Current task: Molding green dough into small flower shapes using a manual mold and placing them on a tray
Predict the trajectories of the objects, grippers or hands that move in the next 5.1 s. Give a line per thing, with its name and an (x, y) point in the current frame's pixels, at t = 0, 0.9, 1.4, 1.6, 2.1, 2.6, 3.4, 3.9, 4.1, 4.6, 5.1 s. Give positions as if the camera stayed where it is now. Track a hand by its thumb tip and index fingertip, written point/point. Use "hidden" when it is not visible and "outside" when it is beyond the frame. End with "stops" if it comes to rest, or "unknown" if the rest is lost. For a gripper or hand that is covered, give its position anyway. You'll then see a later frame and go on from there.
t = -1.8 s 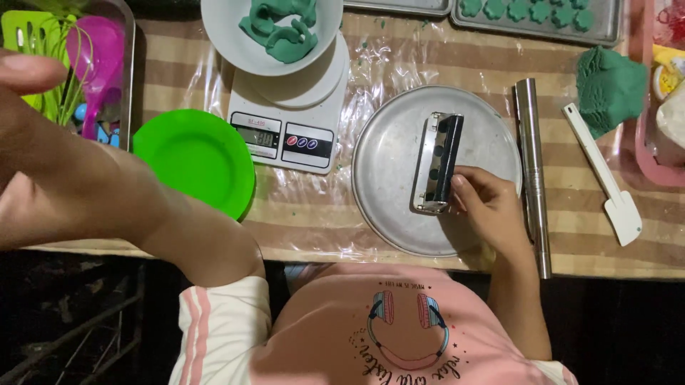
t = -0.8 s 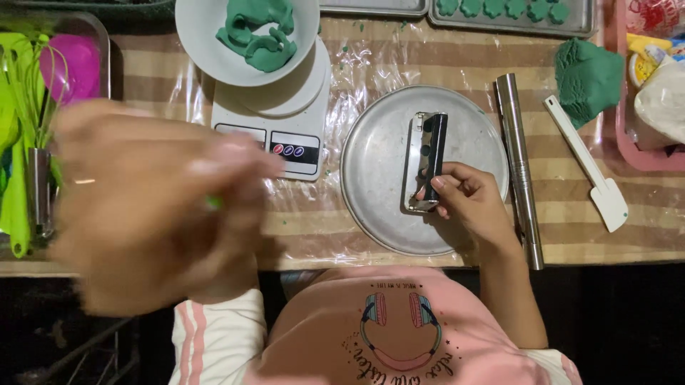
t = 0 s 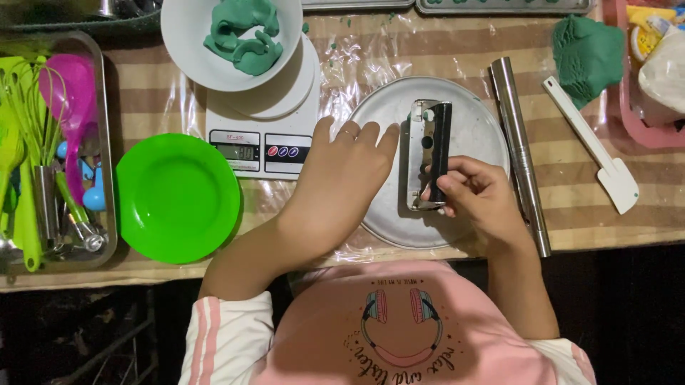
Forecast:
metal dough mold with black handle: (429, 155) (446, 154) (432, 156) (434, 156) (568, 132) (585, 122) stops
green dough flower: hidden hidden hidden hidden (417, 129) (426, 130) (459, 140) outside outside outside outside
left hand: (350, 166)/(390, 128) (405, 156)/(426, 151) (402, 158)/(416, 154) (402, 157)/(420, 150) (372, 120)/(390, 101) (408, 127)/(410, 117) (424, 149)/(439, 134) (374, 182)/(380, 171) (372, 184)/(373, 171) (373, 176)/(376, 171) (373, 179)/(377, 171)
right hand: (440, 178)/(430, 166) (457, 180)/(447, 169) (443, 182)/(432, 169) (445, 183)/(433, 168) (588, 144)/(597, 129) (619, 145)/(669, 123) (445, 148)/(449, 115) outside outside outside outside

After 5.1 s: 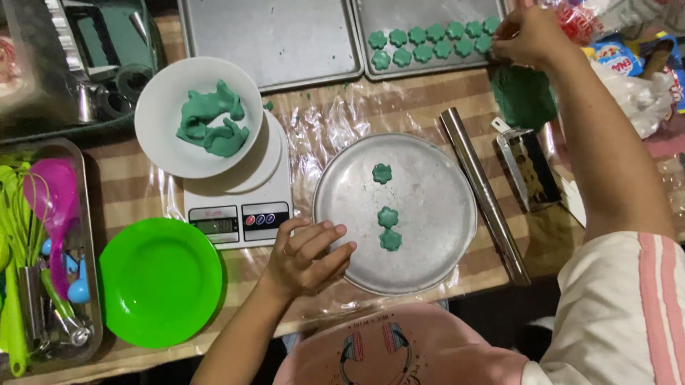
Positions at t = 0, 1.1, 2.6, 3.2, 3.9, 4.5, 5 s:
green dough flower: (382, 173) (382, 173) (400, 156) (355, 185) (351, 221) (352, 223) (399, 29)
left hand: (348, 252)/(350, 245) (355, 247)/(356, 241) (357, 250)/(359, 243) (343, 229)/(329, 211) (352, 233)/(346, 221) (350, 235)/(345, 223) (332, 225)/(331, 215)
right hand: (492, 48)/(499, 37) (471, 62)/(484, 37) (406, 168)/(392, 160) (361, 196)/(347, 171) (361, 231)/(360, 212) (362, 239)/(356, 215) (399, 33)/(404, 26)

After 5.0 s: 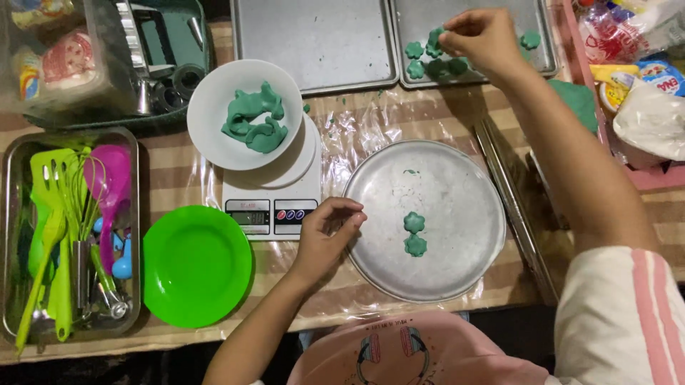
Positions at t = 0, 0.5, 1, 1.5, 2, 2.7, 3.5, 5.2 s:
green dough flower: (437, 37) (414, 31) (410, 34) (408, 33) hidden hidden hidden hidden
left hand: (361, 219)/(360, 209) (355, 211)/(356, 207) (351, 209)/(356, 206) (352, 208)/(357, 204) (349, 201)/(353, 198) (362, 211)/(368, 209) (387, 243)/(383, 230) (371, 228)/(370, 217)
right hand: (438, 40)/(443, 34) (418, 19)/(422, 20) (407, 35)/(414, 28) (406, 37)/(410, 27) unknown

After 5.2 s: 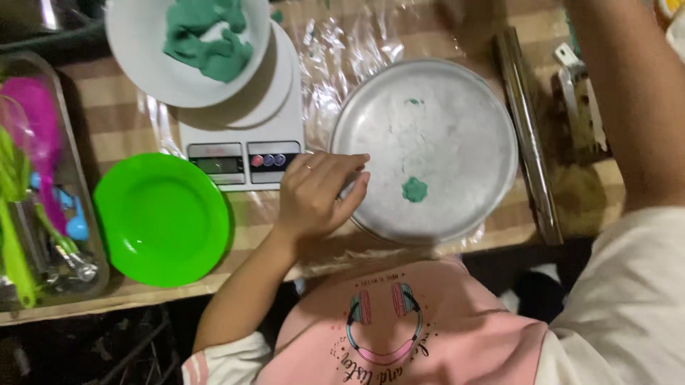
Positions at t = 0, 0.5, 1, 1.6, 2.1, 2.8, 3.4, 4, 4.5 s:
green dough flower: (414, 190) (411, 185) (412, 185) (411, 195) (388, 182) (366, 163) stops
left hand: (367, 177)/(365, 164) (368, 168)/(369, 158) (369, 169)/(369, 154) (377, 179)/(379, 164) (385, 193)/(381, 166) (364, 168)/(365, 150) stops

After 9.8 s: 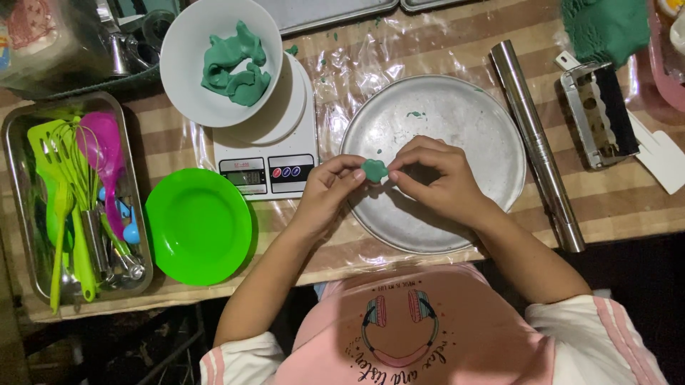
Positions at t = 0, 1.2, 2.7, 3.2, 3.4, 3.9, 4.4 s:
left hand: (362, 170)/(370, 162) (364, 169)/(370, 160) (366, 174)/(370, 157) (367, 178)/(373, 163) (368, 180)/(372, 164) (374, 183)/(371, 156) (364, 175)/(371, 162)

